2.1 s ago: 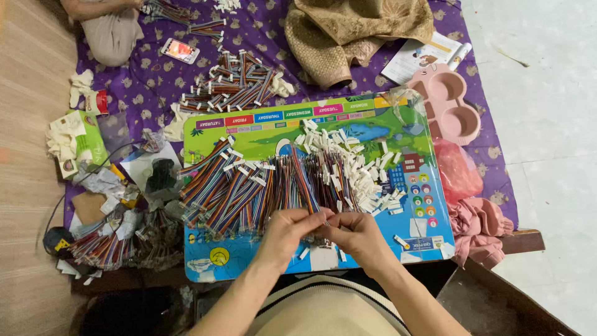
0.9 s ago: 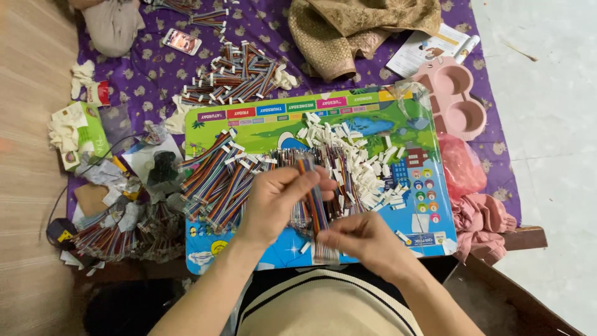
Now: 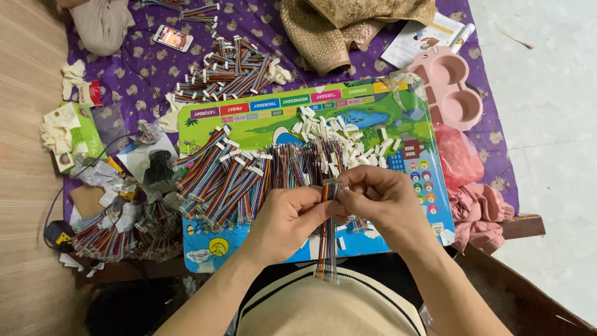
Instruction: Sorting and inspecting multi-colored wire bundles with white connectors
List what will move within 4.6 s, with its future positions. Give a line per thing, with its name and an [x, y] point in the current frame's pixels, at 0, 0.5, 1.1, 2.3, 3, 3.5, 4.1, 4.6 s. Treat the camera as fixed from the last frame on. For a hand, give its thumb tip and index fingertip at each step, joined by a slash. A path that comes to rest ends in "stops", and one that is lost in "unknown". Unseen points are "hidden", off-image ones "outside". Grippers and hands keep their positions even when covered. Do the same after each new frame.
multi-colored wire bundle: [327, 231] [323, 230] [322, 233] [321, 239] [315, 234] [315, 233] [303, 227] [302, 228]
left hand: [342, 202]/[331, 229] [341, 204]/[342, 218] [344, 202]/[343, 218] [345, 211]/[339, 229] [344, 211]/[336, 223] [345, 208]/[337, 220] [336, 191]/[339, 204] [332, 194]/[336, 209]
right hand: [331, 197]/[329, 186] [342, 184]/[338, 181] [343, 184]/[344, 186] [336, 188]/[337, 193] [339, 165]/[331, 203] [329, 174]/[328, 204] [339, 168]/[329, 188] [334, 165]/[331, 205]

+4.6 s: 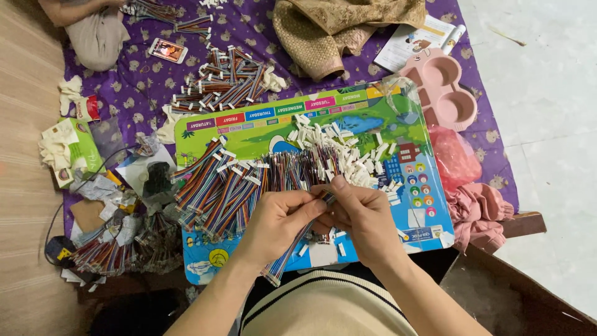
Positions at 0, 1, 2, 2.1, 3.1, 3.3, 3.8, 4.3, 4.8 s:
multi-colored wire bundle: [298, 237] [295, 239] [296, 251] [297, 257] [281, 258] stops
small white connector: hidden hidden [341, 226] [343, 235] [337, 239] [335, 236] [336, 241] stops
left hand: [326, 203]/[332, 217] [327, 209]/[334, 221] [335, 237]/[337, 245] [336, 244]/[338, 254] [324, 248]/[325, 257] [321, 246]/[325, 255] [319, 251]/[324, 256] [320, 256]/[325, 263] [320, 251]/[325, 258]
right hand: [328, 173]/[326, 214] [340, 194]/[318, 203] [339, 221]/[332, 206] [337, 229]/[329, 208] [346, 240]/[335, 229] [343, 240]/[334, 227] [339, 245]/[334, 234] [339, 245]/[335, 239] [337, 250]/[335, 244]

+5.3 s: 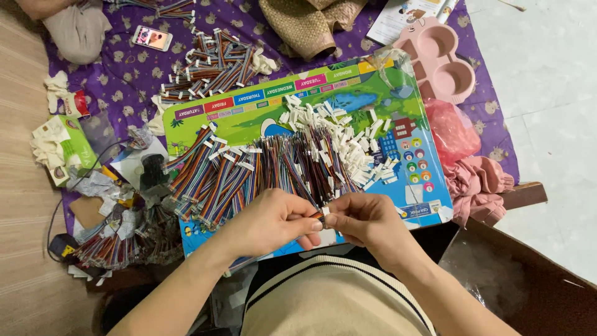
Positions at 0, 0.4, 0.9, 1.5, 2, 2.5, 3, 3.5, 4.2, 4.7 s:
multi-colored wire bundle: [274, 242] [270, 243] [278, 226] [282, 221] [271, 225] [284, 231] [284, 230] [233, 198] stops
multi-colored wire bundle: hidden [295, 185] [295, 185] [295, 185] [295, 185] [295, 185] [295, 185] [295, 185] [309, 183] [315, 181]
small white connector: [326, 216] [321, 224] [324, 209] [328, 212] [327, 216] [327, 219] [324, 220] [255, 172] [246, 169] [246, 169]
left hand: [322, 225]/[317, 240] [313, 235]/[308, 248] [306, 215]/[301, 233] [314, 226]/[314, 206] [319, 231]/[319, 228] [311, 224]/[313, 221] [307, 224]/[299, 236] [256, 182]/[256, 184] [324, 202]/[318, 214] [331, 212]/[340, 222]
right hand: [326, 219]/[329, 221] [322, 228]/[322, 229] [325, 214]/[323, 208] [331, 213]/[328, 211] [332, 217]/[335, 217] [327, 218]/[324, 217] [325, 220]/[324, 219] [321, 207]/[323, 205] [320, 222]/[315, 222] [325, 223]/[327, 234]

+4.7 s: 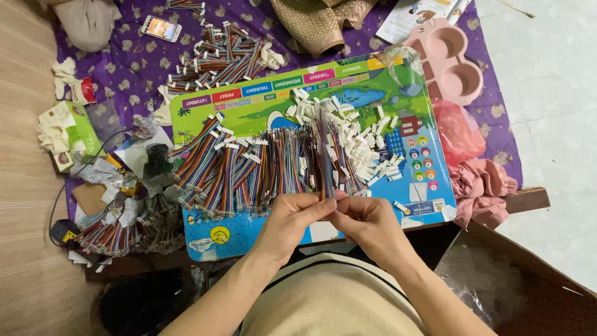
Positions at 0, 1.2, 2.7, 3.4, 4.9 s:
multi-colored wire bundle: [326, 159] [317, 213] [319, 225] [302, 234] [293, 244]
small white connector: hidden hidden [337, 209] [342, 222] [340, 232]
left hand: [336, 199]/[344, 209] [348, 190]/[334, 210] [333, 216]/[338, 222] [333, 230]/[331, 237] [330, 241]/[326, 247]
right hand: [328, 211]/[330, 223] [345, 165]/[334, 187] [340, 205]/[328, 193] [349, 229]/[340, 214] [343, 234]/[336, 229]

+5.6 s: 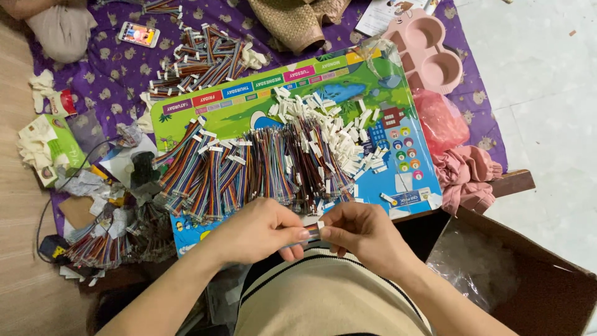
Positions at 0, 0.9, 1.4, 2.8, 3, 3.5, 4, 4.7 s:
multi-colored wire bundle: [269, 239] [276, 229] [215, 185] hidden hidden hidden hidden hidden
multi-colored wire bundle: hidden hidden hidden [246, 140] [252, 137] [304, 133] [275, 162] [296, 213]
small white connector: [321, 227] [314, 213] [228, 164] hidden hidden hidden hidden hidden
handful of white connectors: hidden [372, 161] [370, 154] [366, 133] [363, 136] hidden hidden hidden
left hand: [309, 235]/[301, 254] [310, 219]/[285, 232] [226, 174]/[224, 169] [221, 143]/[223, 139] [241, 149]/[245, 137] [295, 179]/[289, 144] [272, 136]/[283, 144] [311, 185]/[304, 206]
right hand: [320, 231]/[324, 231] [315, 217]/[319, 214] [364, 151]/[369, 140] [369, 111]/[360, 117] [363, 119]/[352, 112] [315, 182]/[309, 184] [303, 210]/[305, 212] [313, 168]/[312, 183]

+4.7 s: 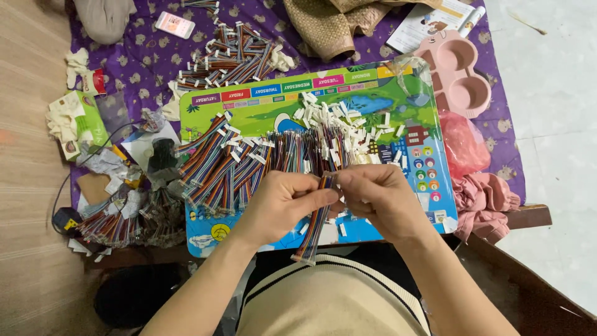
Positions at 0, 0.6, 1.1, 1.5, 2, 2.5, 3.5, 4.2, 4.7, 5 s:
multi-colored wire bundle: [315, 219] [313, 227] [312, 233] [309, 231] [309, 231] [310, 231] [300, 220] [297, 235] [288, 228] [278, 242]
handful of white connectors: hidden hidden hidden hidden [360, 202] [356, 207] [354, 206] [355, 229] [353, 233] [363, 231]
left hand: [333, 194]/[323, 214] [340, 205]/[337, 217] [337, 211]/[339, 216] [335, 207]/[336, 214] [337, 211]/[336, 217] [334, 211]/[334, 216] [327, 195]/[327, 209] [330, 220]/[333, 227] [324, 215]/[328, 219] [320, 232]/[320, 239]
right hand: [337, 178]/[334, 192] [340, 179]/[341, 197] [335, 182]/[340, 202] [332, 187]/[330, 198] [331, 187]/[329, 197] [330, 180]/[335, 204] [347, 168]/[320, 179] [334, 201]/[321, 194] [334, 207]/[320, 201] [345, 214]/[333, 205]

